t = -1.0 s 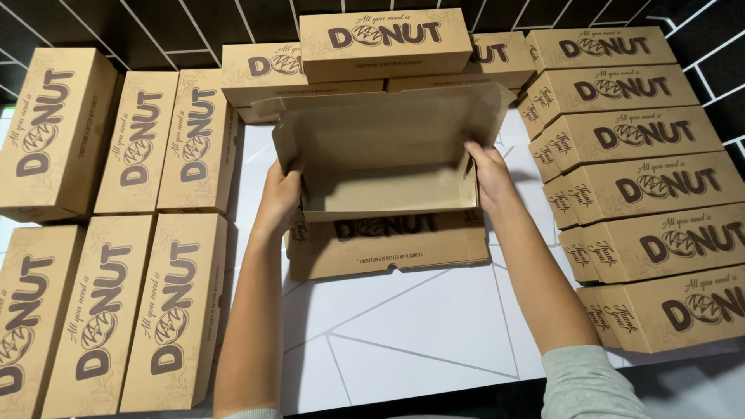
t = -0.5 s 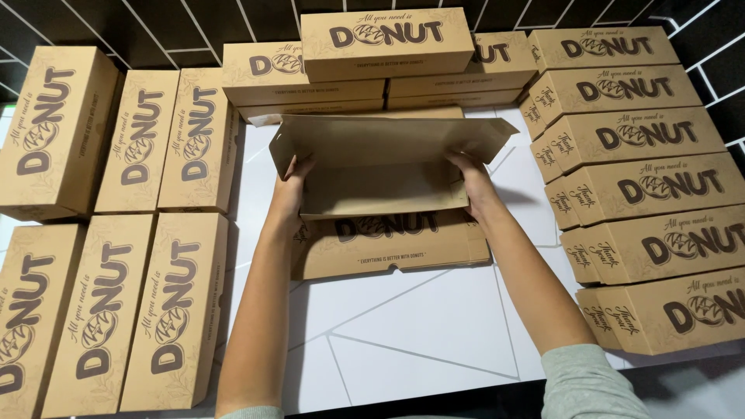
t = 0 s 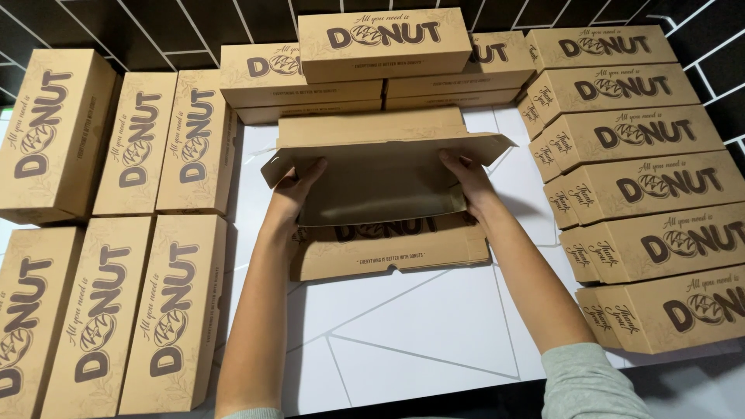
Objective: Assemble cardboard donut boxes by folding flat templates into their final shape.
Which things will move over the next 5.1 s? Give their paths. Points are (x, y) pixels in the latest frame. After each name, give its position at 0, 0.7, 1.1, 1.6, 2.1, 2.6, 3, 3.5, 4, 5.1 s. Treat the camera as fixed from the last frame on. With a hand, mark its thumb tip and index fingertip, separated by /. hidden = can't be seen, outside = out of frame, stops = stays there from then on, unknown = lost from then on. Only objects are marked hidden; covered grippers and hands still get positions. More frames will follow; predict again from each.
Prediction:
open brown cardboard donut box: (382, 180) (378, 161) (361, 156) (354, 151) (327, 157) (330, 158) (332, 160) (332, 160) (332, 157) (335, 154)
left hand: (333, 155)/(312, 160) (305, 156)/(303, 167) (283, 154)/(290, 178) (263, 163)/(239, 138) (408, 183)/(406, 174) (412, 181)/(408, 171) (407, 180)/(409, 170) (404, 181)/(409, 169) (404, 179)/(411, 167) (414, 181)/(414, 170)
right hand: (438, 146)/(448, 149) (447, 142)/(445, 156) (437, 155)/(434, 154) (430, 161)/(427, 158) (390, 168)/(401, 179) (401, 167)/(406, 180) (419, 173)/(420, 165) stops

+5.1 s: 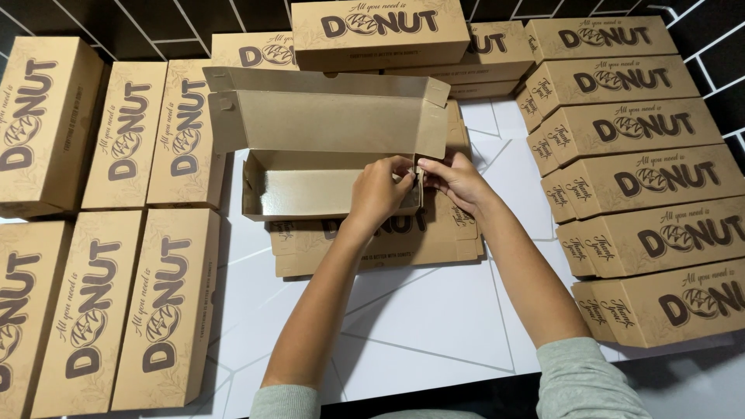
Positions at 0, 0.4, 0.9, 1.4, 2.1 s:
open brown cardboard donut box: (332, 148) (336, 148) (339, 151) (371, 143) (381, 151)
left hand: (412, 176)/(413, 165) (416, 179)/(417, 165) (415, 181)/(420, 164) (271, 155)/(261, 173) (300, 172)/(295, 174)
right hand: (419, 163)/(419, 155) (420, 160)/(421, 154) (420, 166)/(423, 154) (443, 158)/(453, 139) (317, 186)/(299, 161)

